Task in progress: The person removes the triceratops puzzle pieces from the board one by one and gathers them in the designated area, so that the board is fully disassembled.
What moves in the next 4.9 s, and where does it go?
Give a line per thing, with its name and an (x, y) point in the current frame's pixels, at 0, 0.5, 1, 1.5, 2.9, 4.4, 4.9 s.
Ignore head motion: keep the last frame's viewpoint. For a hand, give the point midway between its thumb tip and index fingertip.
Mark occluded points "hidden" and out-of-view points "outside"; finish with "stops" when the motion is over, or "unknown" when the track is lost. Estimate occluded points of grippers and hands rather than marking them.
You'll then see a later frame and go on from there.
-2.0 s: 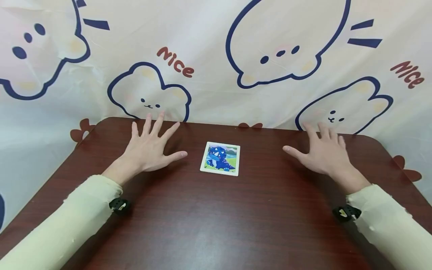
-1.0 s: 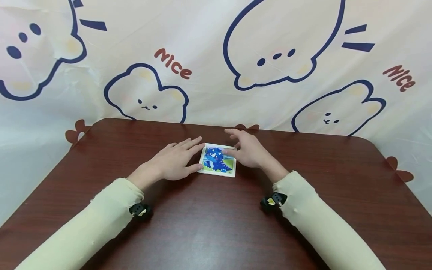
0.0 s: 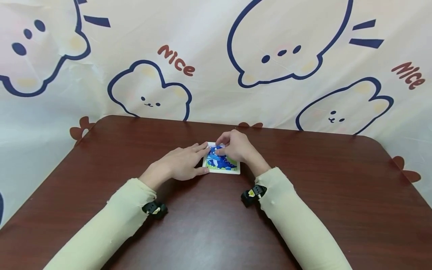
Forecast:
blue and white corner puzzle piece: (213, 150) (214, 150) (214, 150) (214, 150) (213, 149) (214, 146) (220, 142)
right hand: (211, 149) (211, 149) (211, 150) (210, 151) (210, 149) (211, 144) (217, 140)

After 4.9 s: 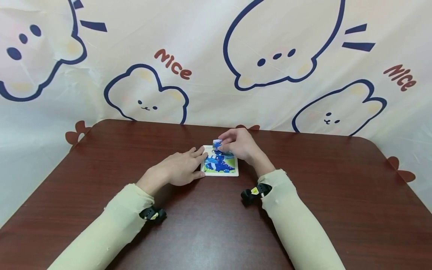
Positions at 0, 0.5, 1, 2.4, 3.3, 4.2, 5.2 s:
blue and white corner puzzle piece: (217, 145) (229, 140) (236, 139) (247, 150) stops
right hand: (214, 143) (226, 139) (234, 137) (244, 148) (245, 149) (245, 148) (234, 143)

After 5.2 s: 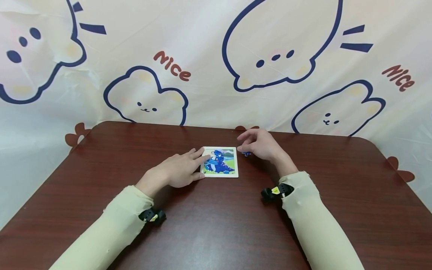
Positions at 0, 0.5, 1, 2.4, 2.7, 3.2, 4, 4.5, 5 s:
right hand: (234, 144) (227, 145) (219, 149) (216, 153) stops

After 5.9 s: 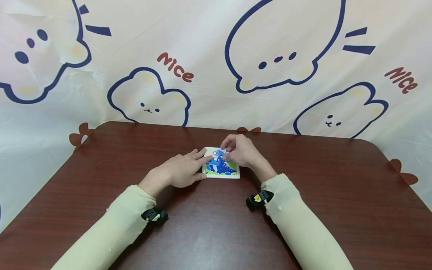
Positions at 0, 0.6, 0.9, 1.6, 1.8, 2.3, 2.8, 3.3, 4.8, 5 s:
blue dinosaur edge puzzle piece: (221, 153) (221, 153) (221, 153) (220, 153) (220, 152) (220, 151) (221, 150) (226, 145) (256, 143) (259, 145)
right hand: (218, 153) (217, 154) (217, 154) (217, 153) (217, 153) (217, 152) (218, 150) (224, 146) (254, 144) (258, 145)

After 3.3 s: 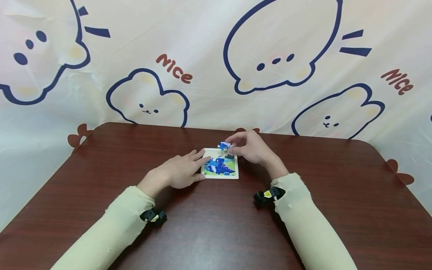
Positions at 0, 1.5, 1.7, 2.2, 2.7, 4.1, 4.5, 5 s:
blue dinosaur edge puzzle piece: (225, 146) (254, 144) (258, 146) (261, 151) stops
right hand: (222, 146) (253, 145) (256, 146) (260, 151) (260, 153) (259, 153) (258, 149) (248, 143)

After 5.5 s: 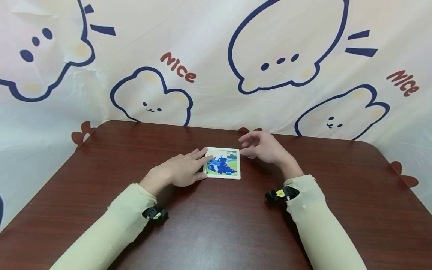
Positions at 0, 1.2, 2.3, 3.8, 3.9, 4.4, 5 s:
right hand: (236, 147) (228, 155) stops

